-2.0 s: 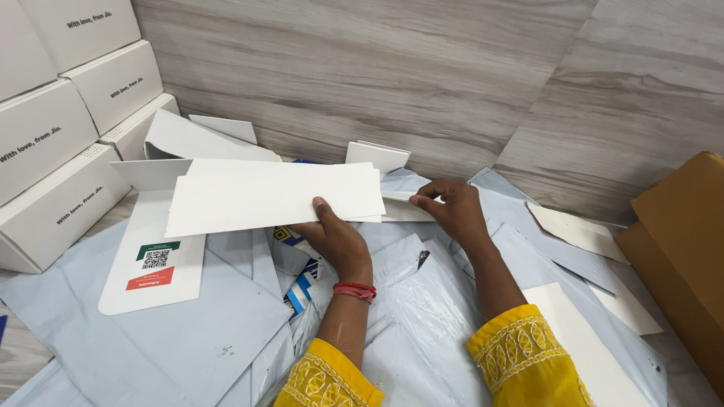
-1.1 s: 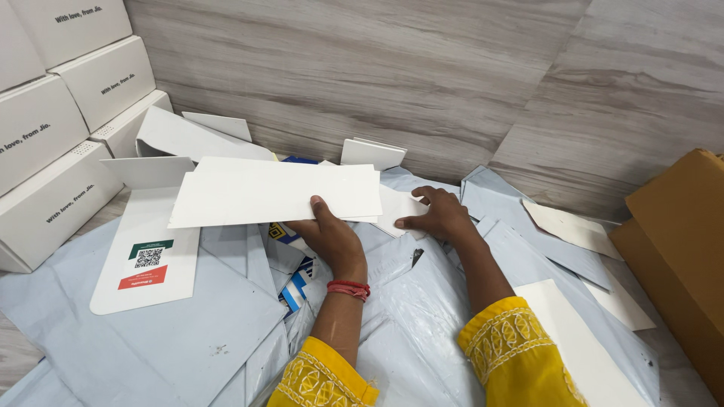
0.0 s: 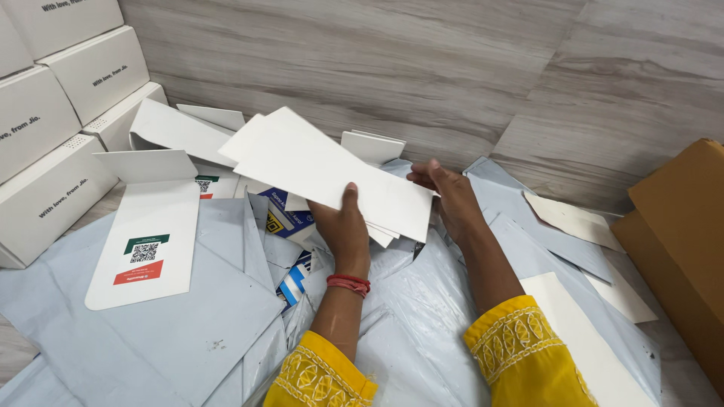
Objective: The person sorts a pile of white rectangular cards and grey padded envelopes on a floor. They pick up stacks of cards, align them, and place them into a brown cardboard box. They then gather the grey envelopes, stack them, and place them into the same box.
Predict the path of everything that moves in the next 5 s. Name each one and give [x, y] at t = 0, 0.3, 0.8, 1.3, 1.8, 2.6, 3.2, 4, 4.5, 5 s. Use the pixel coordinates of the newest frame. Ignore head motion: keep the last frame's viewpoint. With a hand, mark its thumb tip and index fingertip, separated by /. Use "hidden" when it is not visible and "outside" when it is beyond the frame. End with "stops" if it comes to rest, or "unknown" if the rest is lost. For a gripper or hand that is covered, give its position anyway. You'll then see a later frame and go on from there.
stack of white cards: [322, 179] [309, 187] [300, 177] [314, 190] [310, 190] [312, 186] [328, 152] [445, 128] [428, 119] [411, 108]
white rectangular card: [334, 172] [313, 187] [301, 175] hidden hidden hidden hidden hidden hidden hidden
white rectangular card: [414, 206] [416, 205] [405, 83] [315, 186] [311, 186] [313, 184] hidden hidden hidden hidden
white rectangular card: hidden hidden [420, 198] [420, 198] [420, 158] [422, 78] [335, 149] hidden hidden hidden
left hand: [352, 185]/[321, 179] [323, 192]/[296, 189] [325, 191]/[302, 180] [320, 190]/[305, 183] [315, 192]/[304, 187] [319, 189]/[306, 183] [371, 183]/[359, 174] [401, 187]/[385, 170] [376, 199]/[376, 180] [377, 193]/[365, 180]
right hand: [428, 169]/[416, 173] [407, 227]/[415, 189] [438, 172]/[445, 155] [415, 194]/[416, 182] [410, 206]/[413, 195] [441, 162]/[474, 144] [400, 188]/[400, 180] [441, 155]/[415, 159] [403, 191]/[398, 165] [400, 195]/[400, 171]

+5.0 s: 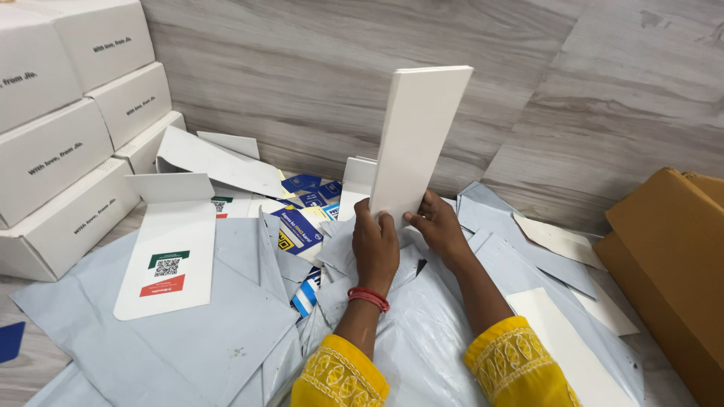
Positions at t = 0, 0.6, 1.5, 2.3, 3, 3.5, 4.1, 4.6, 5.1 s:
stack of white cards: [416, 141] [664, 181] outside outside outside outside hidden hidden hidden
grey padded envelope: hidden hidden outside outside outside outside outside outside [336, 370]
left hand: [384, 215]/[373, 203] [558, 238]/[552, 221] outside outside outside [647, 379]/[629, 320] [516, 303]/[502, 285] [530, 265]/[523, 249] [666, 282]/[638, 239]
right hand: [404, 217]/[404, 195] [617, 261]/[667, 190] outside outside outside [706, 358]/[693, 340] [527, 346]/[534, 306] [499, 331]/[508, 324] outside/[373, 330]

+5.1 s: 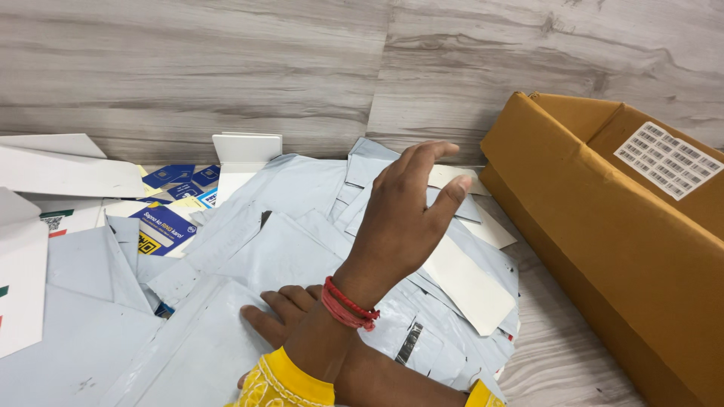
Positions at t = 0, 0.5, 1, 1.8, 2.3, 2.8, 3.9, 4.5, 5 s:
grey padded envelope: [209, 345] [280, 256] [345, 148] [322, 132] [337, 136] [298, 132] [287, 169] [318, 174] [349, 184]
grey padded envelope: hidden hidden [313, 324] [313, 324] [332, 314] [437, 149] [252, 127] [291, 139] [315, 152]
grey envelope with black strip: [390, 317] [390, 317] [390, 317] [390, 317] [390, 317] [390, 317] [330, 330] [338, 335] [345, 322]
left hand: [467, 180]/[450, 149] [432, 194]/[418, 165] [344, 157]/[311, 158] [299, 140]/[286, 118] [310, 141]/[302, 119] [296, 141]/[280, 119] [236, 146]/[242, 137] [275, 151]/[279, 144] [302, 157]/[307, 152]
right hand: [261, 369]/[249, 295] [386, 207]/[385, 206] [429, 182]/[426, 176] [339, 303]/[353, 265] [362, 275]/[373, 214] [495, 161]/[495, 174] [309, 294]/[335, 239] [313, 325]/[345, 258] [348, 269]/[368, 266]

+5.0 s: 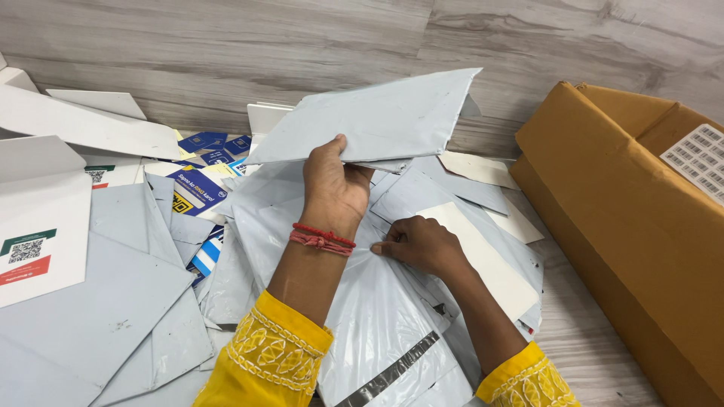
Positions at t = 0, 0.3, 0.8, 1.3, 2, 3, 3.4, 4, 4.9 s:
grey padded envelope: [385, 165] [392, 173] [391, 168] [376, 204] hidden hidden hidden hidden hidden
grey padded envelope: [368, 120] [382, 127] [374, 118] [404, 124] [416, 160] [563, 132] [625, 142] outside hidden
grey envelope with black strip: [368, 305] [369, 305] [394, 278] [480, 232] [436, 205] [539, 155] [569, 163] outside hidden
left hand: [339, 134]/[343, 130] [351, 138]/[355, 134] [342, 132]/[346, 128] [363, 122]/[360, 116] [435, 182]/[416, 150] [466, 157]/[442, 118] [493, 177]/[467, 136] [691, 272]/[676, 203] [411, 179]/[393, 152]
right hand: [374, 253]/[394, 252] [378, 238]/[391, 243] [421, 212]/[418, 220] [505, 194]/[491, 181] [448, 181]/[450, 174] [583, 155]/[594, 111] [579, 181]/[613, 143] outside/[715, 202] [413, 204]/[414, 194]

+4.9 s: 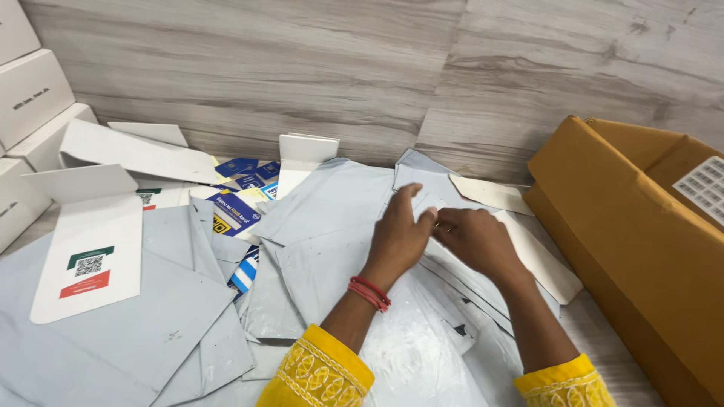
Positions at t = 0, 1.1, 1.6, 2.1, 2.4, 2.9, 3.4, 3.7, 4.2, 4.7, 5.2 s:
grey padded envelope: [368, 317] [384, 306] [416, 251] [409, 222] [408, 223] [408, 223] [411, 225] [410, 226] [419, 236] [414, 230] hidden
grey padded envelope: hidden [489, 271] [489, 271] [489, 271] [489, 271] [489, 271] [498, 286] [501, 284] [506, 266] [532, 201] [424, 235]
left hand: [434, 209]/[417, 184] [385, 204]/[389, 201] [395, 211]/[387, 201] [379, 206]/[386, 203] [374, 205]/[383, 206] [372, 203]/[383, 206] [374, 204]/[384, 208] [374, 204]/[384, 207] [387, 208]/[391, 204] [388, 209]/[390, 203] [390, 218]/[394, 212]
right hand: [435, 231]/[435, 222] [397, 250]/[400, 261] [470, 214]/[458, 216] [475, 212]/[469, 205] [465, 279]/[466, 241] [468, 269]/[468, 249] [470, 278]/[488, 243] [477, 277]/[500, 244] [521, 241]/[526, 238] [564, 193]/[548, 195] [467, 236]/[465, 227]

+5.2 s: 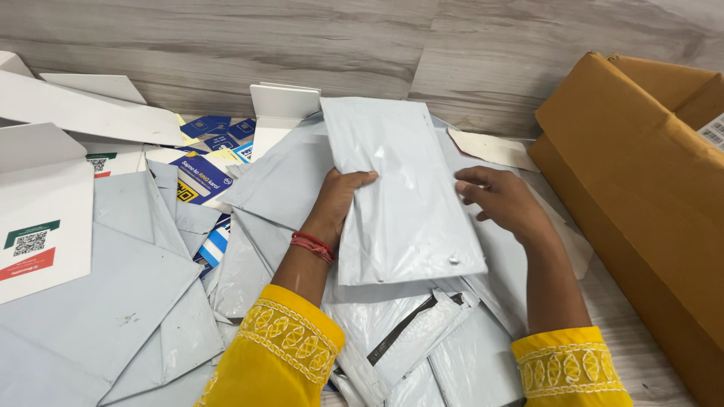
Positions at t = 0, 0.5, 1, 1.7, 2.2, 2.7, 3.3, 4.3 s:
grey padded envelope: [402, 192] [377, 172] [383, 182] [385, 187] hidden hidden hidden hidden
grey padded envelope: [503, 266] [503, 266] [500, 220] [494, 151] [386, 178] [332, 147] [321, 149] [346, 165]
grey padded envelope: hidden hidden hidden hidden hidden [371, 284] [418, 248] [443, 152]
left hand: [371, 174]/[376, 166] [327, 154]/[343, 153] [336, 150]/[354, 151] [361, 150]/[373, 155] [350, 160]/[358, 159] [290, 150]/[306, 145] [284, 150]/[304, 138] [305, 153]/[326, 148]
right hand: [459, 189]/[456, 180] [459, 232]/[478, 195] [523, 186]/[520, 191] [534, 152]/[515, 155] [453, 156]/[429, 168] [364, 241]/[384, 232] [342, 251]/[341, 233] [495, 164]/[498, 139]

